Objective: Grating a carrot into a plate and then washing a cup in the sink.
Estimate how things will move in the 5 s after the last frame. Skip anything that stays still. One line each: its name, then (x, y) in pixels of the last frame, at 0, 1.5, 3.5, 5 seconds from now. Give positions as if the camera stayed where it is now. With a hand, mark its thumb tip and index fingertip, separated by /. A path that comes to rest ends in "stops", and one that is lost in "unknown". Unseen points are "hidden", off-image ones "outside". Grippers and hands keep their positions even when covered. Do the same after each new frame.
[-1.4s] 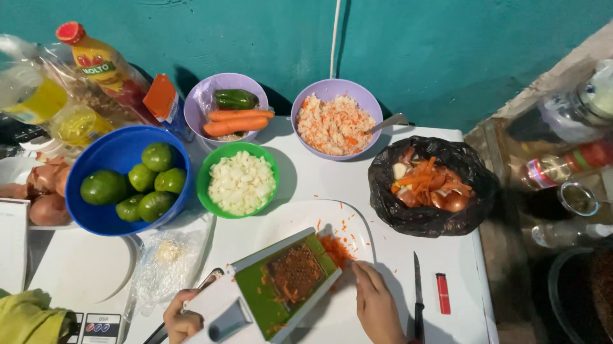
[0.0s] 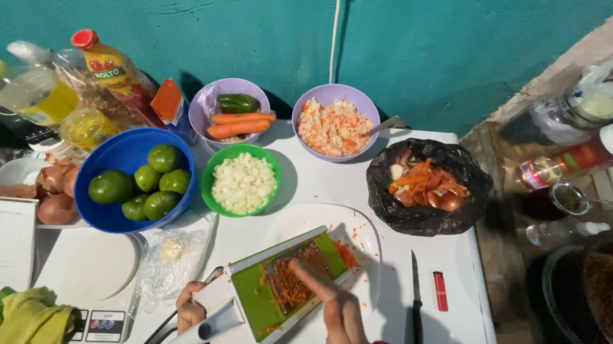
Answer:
green and white box grater: (276, 290) (263, 289) (276, 293) (264, 267)
left hand: (207, 317)/(202, 326) (198, 326)/(193, 334) unknown
right hand: (322, 294)/(299, 259) (330, 274)/(335, 254) (360, 241)/(339, 244) (350, 255)/(333, 259)

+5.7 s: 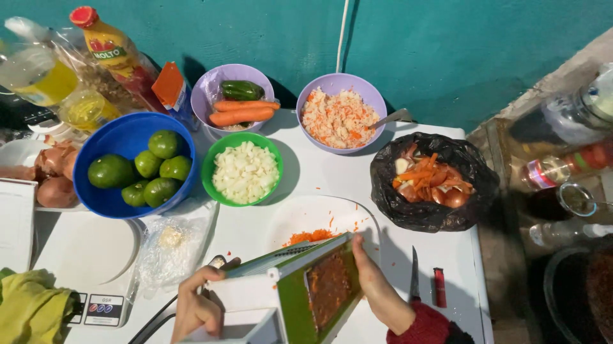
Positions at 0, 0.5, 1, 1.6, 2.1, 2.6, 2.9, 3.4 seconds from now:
green and white box grater: (287, 291) (276, 289) (270, 287) (262, 290) (264, 299) (258, 298) (257, 294) hidden
left hand: (215, 310)/(211, 293) (225, 301)/(222, 303) (217, 300)/(211, 313) (208, 314)/(195, 325) (186, 320)/(182, 331) (186, 330)/(187, 314) (182, 321)/(185, 309) unknown
right hand: (357, 239)/(343, 241) (330, 294)/(315, 253) (355, 284)/(305, 267) (349, 284)/(312, 280) (356, 306)/(317, 297) (341, 299)/(312, 284) (336, 289)/(309, 282) (360, 239)/(336, 237)

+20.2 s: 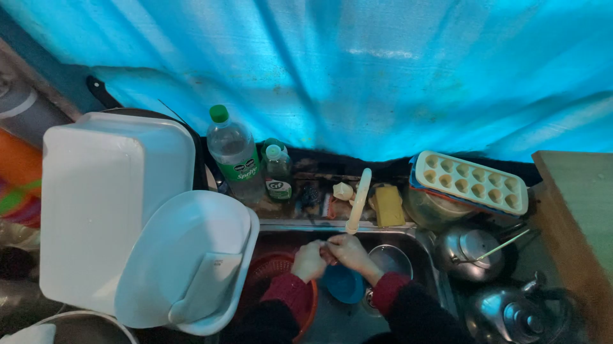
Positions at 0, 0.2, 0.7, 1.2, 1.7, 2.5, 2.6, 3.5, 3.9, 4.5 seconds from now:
blue plastic cup: (341, 283) (343, 271) (338, 255) (347, 251) (349, 250) (351, 246) (350, 247) (346, 246) (343, 254) (341, 252)
left hand: (329, 259)/(329, 251) (321, 268)/(319, 255) (340, 279)/(325, 235) (331, 279)/(330, 232) (337, 279)/(329, 233) (332, 278)/(321, 228) (336, 275)/(322, 226) (328, 272)/(325, 226) (322, 280)/(328, 236) (322, 279)/(332, 242)
right hand: (325, 245)/(328, 252) (330, 285)/(334, 282) (333, 251)/(340, 254) (361, 276)/(356, 272) (330, 245)/(329, 248) (336, 244)/(348, 245) (341, 251)/(347, 251) (333, 250)/(324, 245) (355, 270)/(331, 264) (339, 245)/(338, 240)

